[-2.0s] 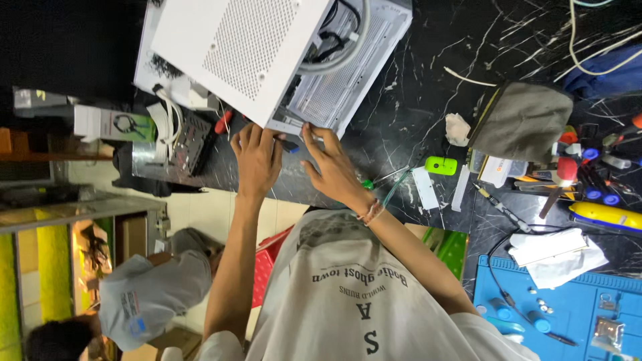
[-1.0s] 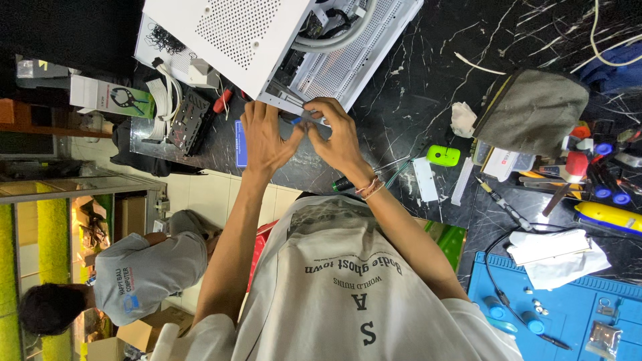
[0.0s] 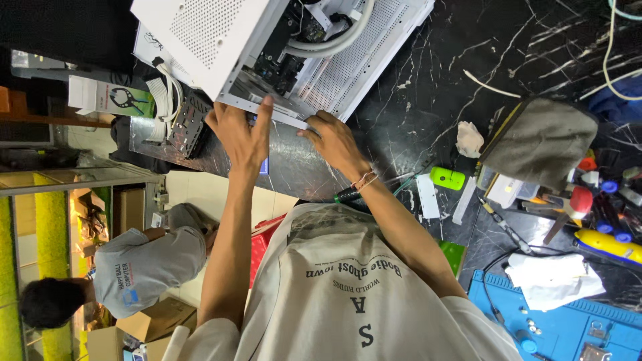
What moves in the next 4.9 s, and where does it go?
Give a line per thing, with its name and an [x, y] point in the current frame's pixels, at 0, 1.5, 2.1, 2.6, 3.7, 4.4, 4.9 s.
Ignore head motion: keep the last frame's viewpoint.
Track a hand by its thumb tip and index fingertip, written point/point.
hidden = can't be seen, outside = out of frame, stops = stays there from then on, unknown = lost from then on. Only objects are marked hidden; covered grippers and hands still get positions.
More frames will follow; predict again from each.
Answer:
white PC case: [286, 48] [264, 13] [259, 13] [260, 10] [256, 15] stops
small blue-handled tool: hidden hidden hidden [197, 79] [192, 67] [187, 60] [191, 65]
left hand: [278, 103]/[259, 113] [218, 67]/[207, 75] [204, 59]/[188, 50] [207, 58]/[193, 53] [208, 49]/[193, 42] stops
right hand: [295, 134]/[303, 130] [251, 113]/[263, 105] [242, 107]/[256, 102] [246, 108]/[256, 101] [308, 7]/outside [292, 78]/[292, 57] [296, 76]/[304, 45]

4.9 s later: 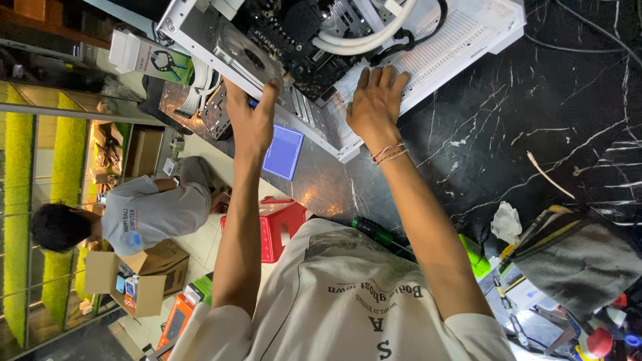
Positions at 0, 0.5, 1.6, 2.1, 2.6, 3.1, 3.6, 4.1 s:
white PC case: [336, 50] [341, 42] [351, 11] [365, 11] [353, 19] [327, 32] [336, 46] [315, 54]
small blue-handled tool: [253, 102] [256, 106] [256, 108] hidden hidden hidden hidden [226, 97]
left hand: [273, 88]/[257, 73] [276, 96]/[255, 72] [282, 99]/[271, 95] [272, 95]/[263, 89] [259, 84]/[249, 83] [265, 101]/[261, 90] [266, 106]/[260, 90] [246, 85]/[231, 107]
right hand: [352, 110]/[370, 77] [355, 106]/[371, 74] [357, 104]/[376, 73] [385, 79]/[383, 70] [401, 112]/[445, 85] [400, 113]/[431, 86] [400, 130]/[437, 111] [384, 134]/[420, 122]

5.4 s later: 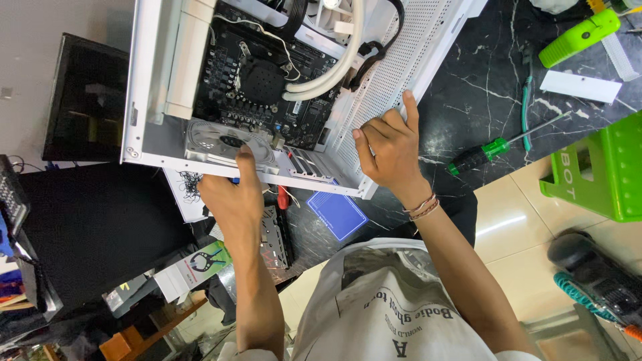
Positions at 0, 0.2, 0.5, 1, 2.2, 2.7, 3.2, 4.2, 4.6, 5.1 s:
white PC case: [281, 88] [280, 87] [288, 87] [287, 88] [290, 86] [283, 85] [274, 82] [271, 83] [272, 85] [270, 96]
small blue-handled tool: hidden hidden [238, 184] [272, 204] hidden hidden [310, 190] [310, 186] [314, 188] [320, 192]
left hand: [245, 151]/[244, 183] [241, 151]/[242, 184] [247, 156]/[249, 185] [285, 189]/[272, 203] [333, 181]/[321, 192] [327, 177]/[318, 191] [317, 169]/[309, 184] [314, 162]/[307, 181] [318, 165]/[310, 185] [322, 168]/[315, 187]
right hand: [356, 134]/[363, 142] [354, 133]/[362, 144] [357, 136]/[356, 138] [373, 140]/[352, 148] [372, 137]/[354, 151] [370, 138]/[354, 151] [362, 130]/[347, 147] [360, 121]/[342, 142] [362, 121]/[347, 143] [365, 125]/[352, 146]

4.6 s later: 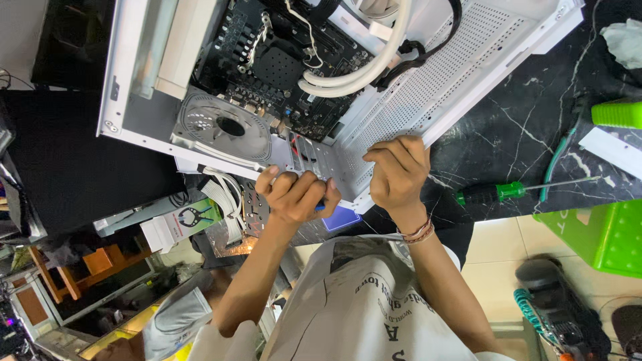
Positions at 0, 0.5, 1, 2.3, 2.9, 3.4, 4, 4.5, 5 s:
white PC case: [299, 85] [294, 98] [292, 107] [298, 79] [307, 46] [296, 32] [309, 34] [312, 44] [302, 40]
small blue-handled tool: [320, 207] [326, 212] [331, 218] [270, 204] hidden hidden hidden hidden hidden
left hand: [330, 184]/[317, 200] [334, 190]/[322, 204] [343, 198]/[327, 209] [301, 193]/[286, 212] [294, 208]/[278, 231] [286, 223]/[274, 239] [298, 221]/[285, 218] [309, 232]/[297, 223] [289, 202]/[276, 210]
right hand: [389, 152]/[366, 170] [391, 157]/[371, 173] [394, 164]/[373, 175] [397, 177]/[372, 178] [403, 182]/[379, 175] [398, 174]/[379, 168] [383, 185]/[380, 180] [351, 209]/[336, 220] [334, 199]/[331, 218]

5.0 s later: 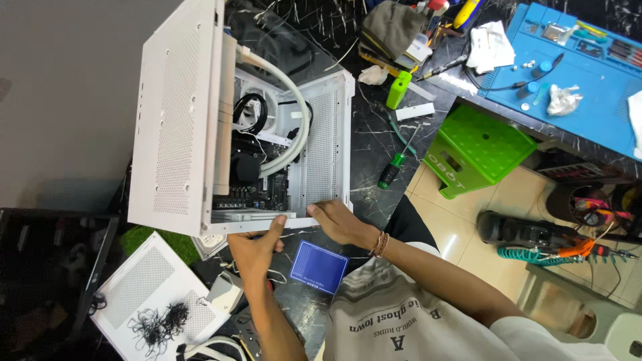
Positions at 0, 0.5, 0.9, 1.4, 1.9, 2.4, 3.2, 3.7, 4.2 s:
white PC case: [238, 125] [241, 125] [248, 132] [256, 138] [259, 141] [261, 141] [259, 145] [255, 148] [261, 144]
left hand: [286, 221]/[281, 239] [282, 226]/[277, 242] [279, 233]/[269, 242] [262, 219]/[274, 248] [288, 231]/[259, 217] [287, 228]/[269, 227] [273, 232]/[268, 227] [259, 264]/[224, 269] [257, 241]/[223, 250]
right hand: [311, 209]/[321, 232] [308, 209]/[319, 233] [304, 216]/[318, 238] [303, 222]/[319, 237] [308, 221]/[304, 236] [312, 219]/[318, 239] [312, 223]/[319, 236] [317, 218]/[324, 236] [331, 216]/[331, 236]

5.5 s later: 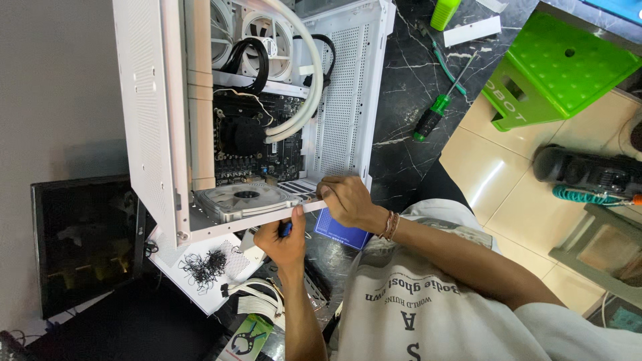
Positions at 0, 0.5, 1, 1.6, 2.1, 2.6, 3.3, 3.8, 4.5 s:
white PC case: [249, 112] [252, 111] [251, 112] [246, 109] [246, 112] [242, 109] [237, 112] [241, 111] [235, 116]
small blue-handled tool: [285, 229] [294, 228] [290, 229] [276, 227] [281, 227] [266, 228] [261, 228] [263, 227] hidden
left hand: [298, 209]/[294, 231] [310, 205]/[304, 224] [305, 208]/[301, 226] [289, 209]/[289, 222] [299, 208]/[295, 231] [276, 209]/[279, 229] [269, 207]/[273, 225] [269, 206]/[276, 223] [276, 201]/[282, 225]
right hand: [321, 189]/[329, 207] [328, 188]/[338, 207] [326, 188]/[337, 207] [316, 187]/[324, 208] [319, 186]/[329, 208] [305, 189]/[316, 208] [296, 191]/[308, 212] [301, 189]/[310, 210] [292, 186]/[302, 203]

